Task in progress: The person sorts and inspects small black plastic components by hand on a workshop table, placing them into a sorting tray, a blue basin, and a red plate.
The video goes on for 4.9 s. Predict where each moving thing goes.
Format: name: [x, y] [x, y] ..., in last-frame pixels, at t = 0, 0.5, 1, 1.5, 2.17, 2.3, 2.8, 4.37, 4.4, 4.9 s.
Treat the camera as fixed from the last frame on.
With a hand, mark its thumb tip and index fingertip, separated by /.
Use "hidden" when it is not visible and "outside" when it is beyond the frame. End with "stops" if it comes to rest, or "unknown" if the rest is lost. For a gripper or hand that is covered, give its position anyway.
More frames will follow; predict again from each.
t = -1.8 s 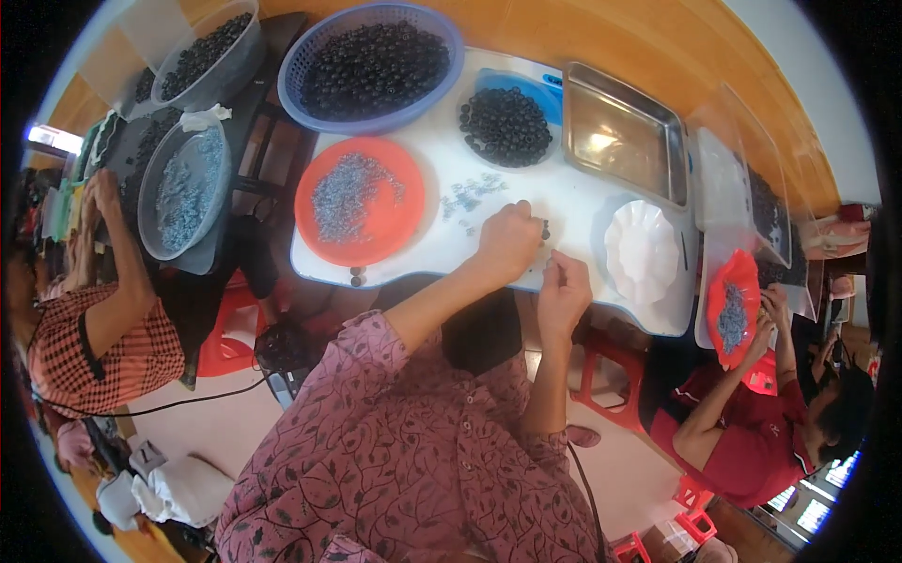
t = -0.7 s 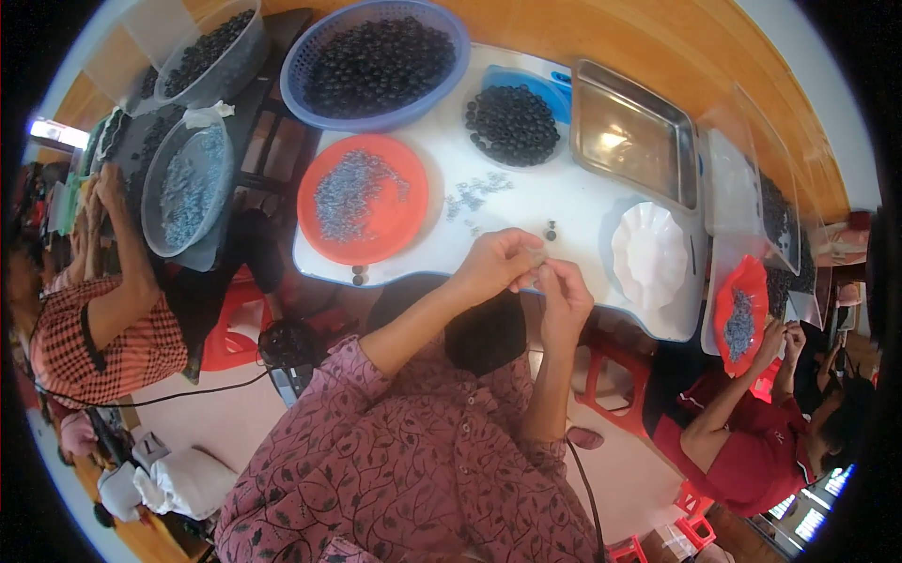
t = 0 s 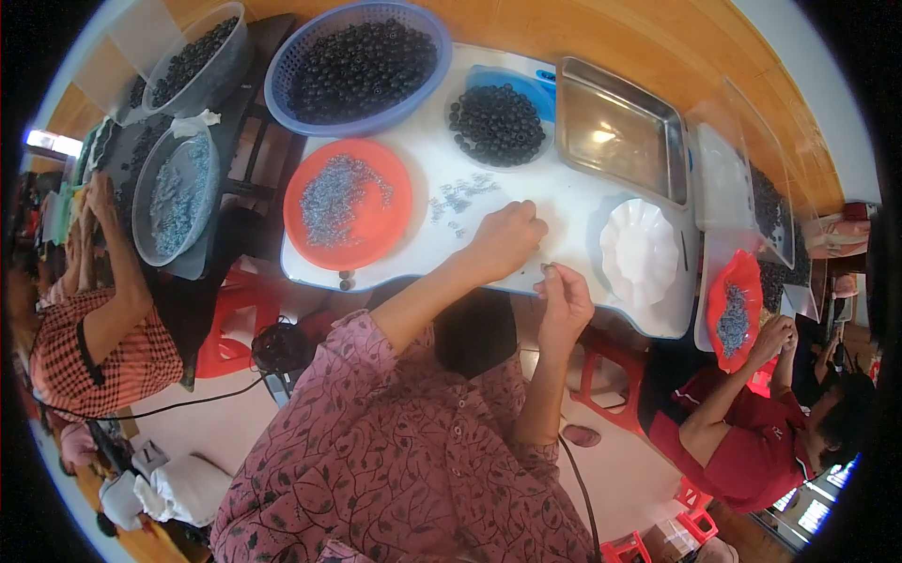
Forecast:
small black plastic cap: [536, 248] [532, 259] [514, 267] [495, 274] [490, 272] [489, 273] [487, 274] [489, 275] [489, 274] [475, 266]
tiny metal insert: [545, 267] [546, 267] [521, 272] [499, 286] [491, 284] [489, 285] [489, 284] hidden hidden hidden
left hand: [529, 241]/[535, 237] [520, 268]/[531, 249] [510, 277]/[520, 256] [490, 284]/[500, 266] [481, 278]/[493, 259] [480, 280]/[493, 261] [476, 277]/[490, 261] [476, 274]/[492, 268] [476, 275]/[491, 268] [443, 278]/[454, 273]
right hand: [552, 270]/[552, 264] [554, 274]/[556, 265] [526, 275]/[528, 266] [503, 285]/[506, 271] [499, 281]/[500, 267] [498, 282]/[499, 270] [493, 283]/[496, 271] [494, 282]/[498, 279] [492, 282]/[496, 280] [487, 251]/[482, 239]

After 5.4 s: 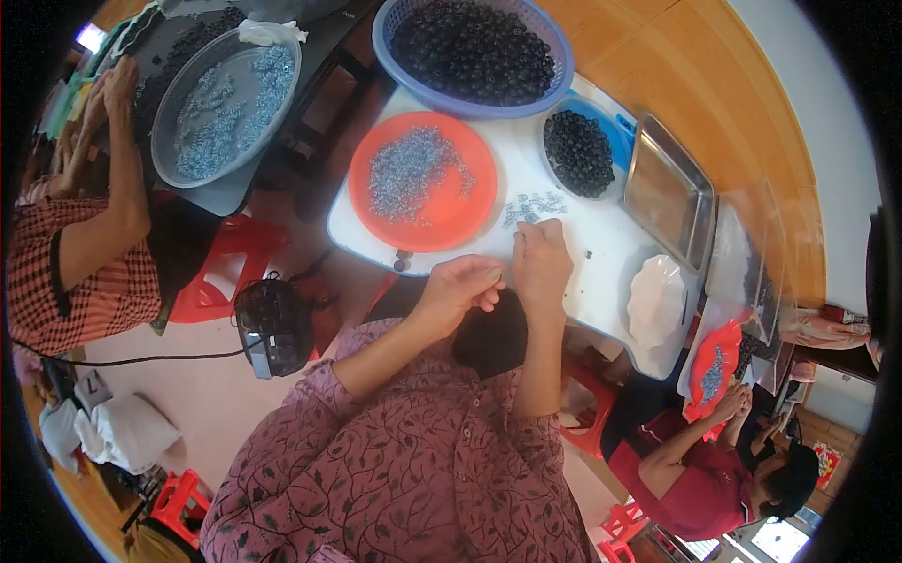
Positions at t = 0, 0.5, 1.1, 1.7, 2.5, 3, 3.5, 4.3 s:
small black plastic cap: [527, 268] [515, 258] [533, 270] [539, 271] [539, 275] [549, 279] [555, 282] [563, 289]
left hand: [492, 271]/[500, 268] [502, 254]/[516, 247] [524, 268]/[537, 260] [526, 273]/[540, 263] [523, 272]/[542, 265] [534, 274]/[544, 267] [550, 288]/[554, 283] [545, 279]/[561, 280]
right hand: [523, 234]/[524, 229] [536, 250]/[538, 243] [540, 277]/[547, 269] [541, 280]/[548, 271] [548, 290]/[560, 275] [559, 294]/[584, 270] [560, 295]/[602, 270] [572, 299]/[573, 290]

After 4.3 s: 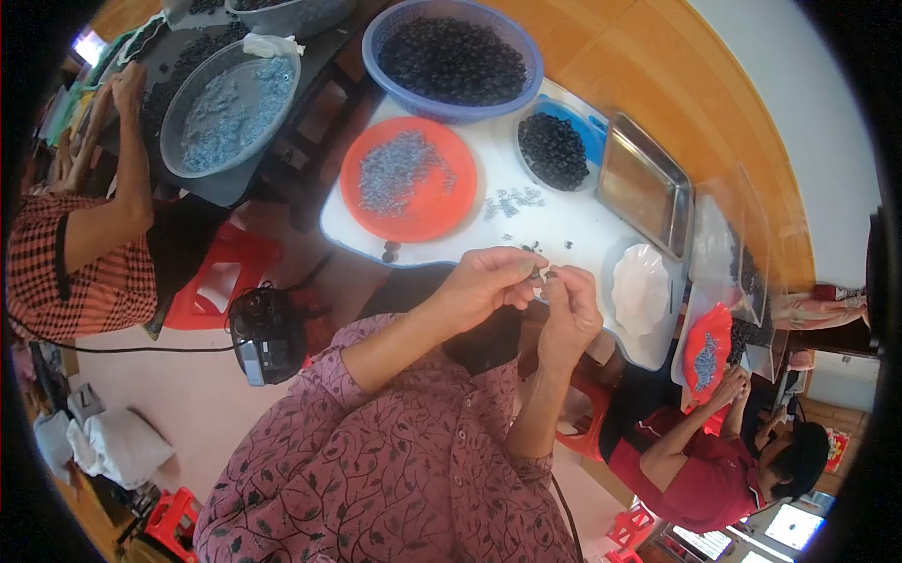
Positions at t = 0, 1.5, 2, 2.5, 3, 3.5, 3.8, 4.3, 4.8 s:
small black plastic cap: [544, 272] [552, 290] [557, 291] [553, 296] [540, 287] [527, 278] [520, 272] [495, 255] [498, 239]
left hand: [526, 262]/[542, 263] [541, 284]/[554, 277] [546, 284]/[560, 277] [542, 293]/[555, 284] [534, 296]/[540, 285] [516, 268]/[531, 262] [510, 264]/[524, 265] [486, 240]/[504, 248] [504, 265]/[516, 271]
right hand: [554, 281]/[554, 272] [556, 294]/[563, 291] [559, 299]/[569, 290] [554, 304]/[563, 297] [541, 303]/[543, 295] [559, 301]/[562, 290] [555, 298]/[557, 288] [530, 295]/[532, 286] [516, 286]/[518, 274]

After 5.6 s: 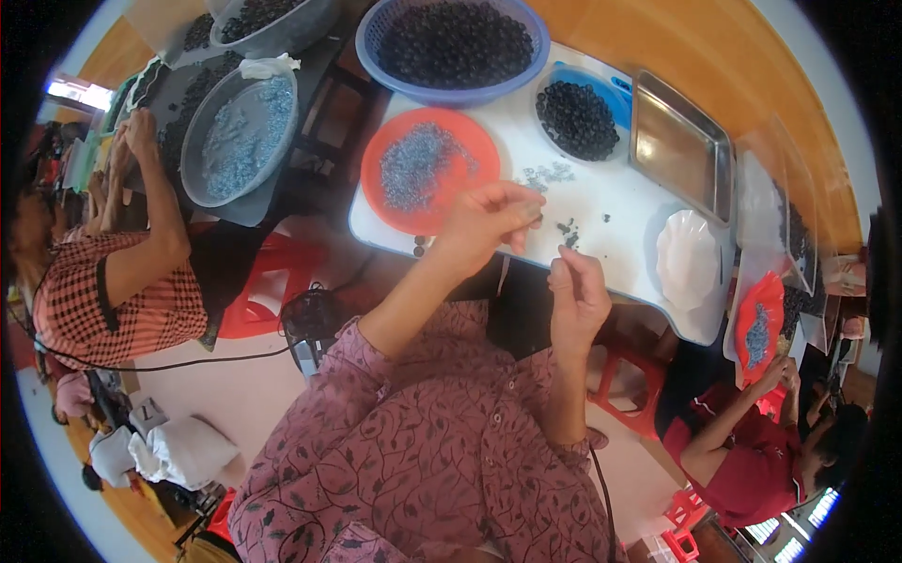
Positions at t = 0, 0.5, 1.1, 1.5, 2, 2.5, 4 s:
small black plastic cap: [537, 217] [563, 257] [553, 267] hidden hidden hidden hidden
left hand: [532, 204]/[538, 201] [554, 254]/[567, 244] [544, 267]/[555, 257] [475, 118]/[474, 110] [515, 163]/[516, 151] [543, 224]/[539, 216] [547, 226]/[550, 220]
right hand: [556, 264]/[559, 256] [566, 266]/[573, 256] [558, 275]/[564, 271] [547, 273]/[552, 269] [546, 269]/[552, 265] [550, 270]/[555, 264] [554, 237]/[556, 229]

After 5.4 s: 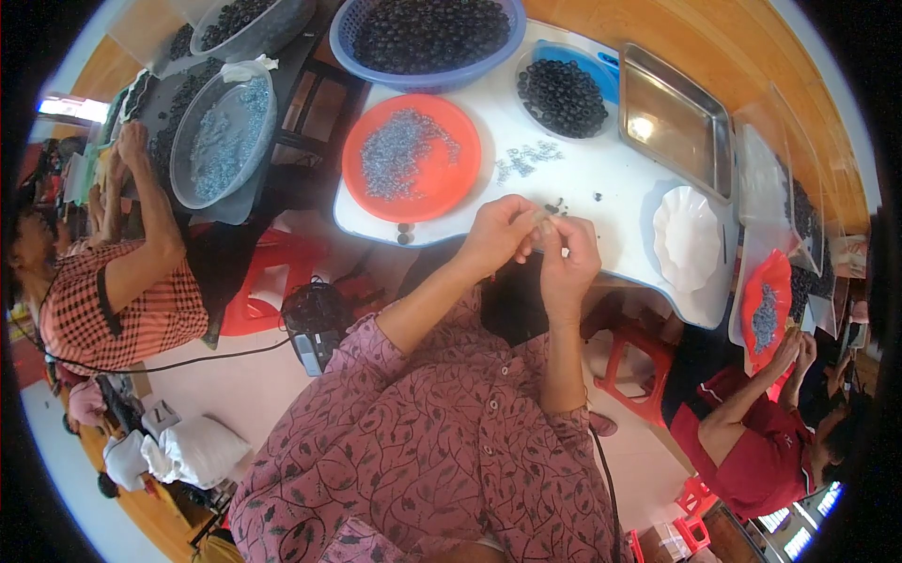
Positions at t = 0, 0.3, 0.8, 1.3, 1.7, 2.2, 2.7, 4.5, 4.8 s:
left hand: [538, 210]/[540, 220] [537, 206]/[538, 226] [536, 207]/[526, 218] [527, 209]/[527, 198] [548, 222]/[556, 213] [545, 210]/[549, 202] [551, 199]/[555, 200] [537, 216]/[535, 211] [539, 170]/[537, 167]
right hand: [547, 223]/[552, 219] [548, 225]/[552, 217] [569, 225]/[571, 225] [591, 242]/[592, 237] [592, 241]/[591, 238] [588, 241]/[588, 239] [587, 241]/[587, 239] [594, 247]/[592, 242] [594, 245]/[592, 241]

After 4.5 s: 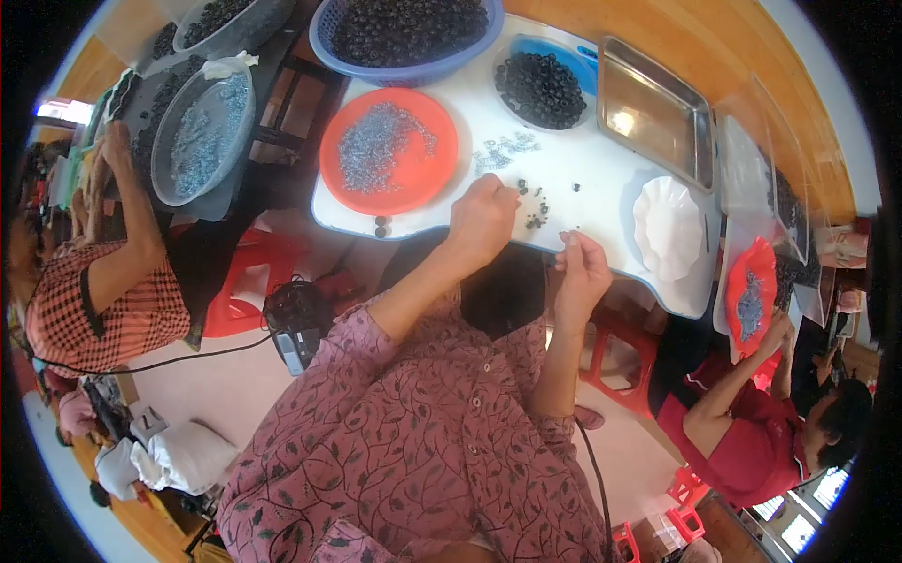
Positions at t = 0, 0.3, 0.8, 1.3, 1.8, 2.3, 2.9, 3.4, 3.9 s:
small black plastic cap: hidden hidden hidden [557, 111] [556, 179] [551, 215] [554, 223] [546, 226] [535, 225]
left hand: [514, 207]/[513, 202] [516, 161]/[514, 158] [556, 122]/[558, 116] [555, 115]/[556, 106] [541, 176]/[559, 169] [536, 209]/[553, 201] [543, 223]/[555, 211] [537, 224]/[549, 218] [523, 219]/[537, 216]
right hand: [574, 238]/[572, 233] [573, 236]/[571, 231] [569, 232]/[569, 229] [566, 234]/[567, 228] [570, 232]/[569, 227] [574, 231]/[575, 223] [565, 230]/[565, 222] [553, 234]/[555, 226] [457, 405]/[411, 386]

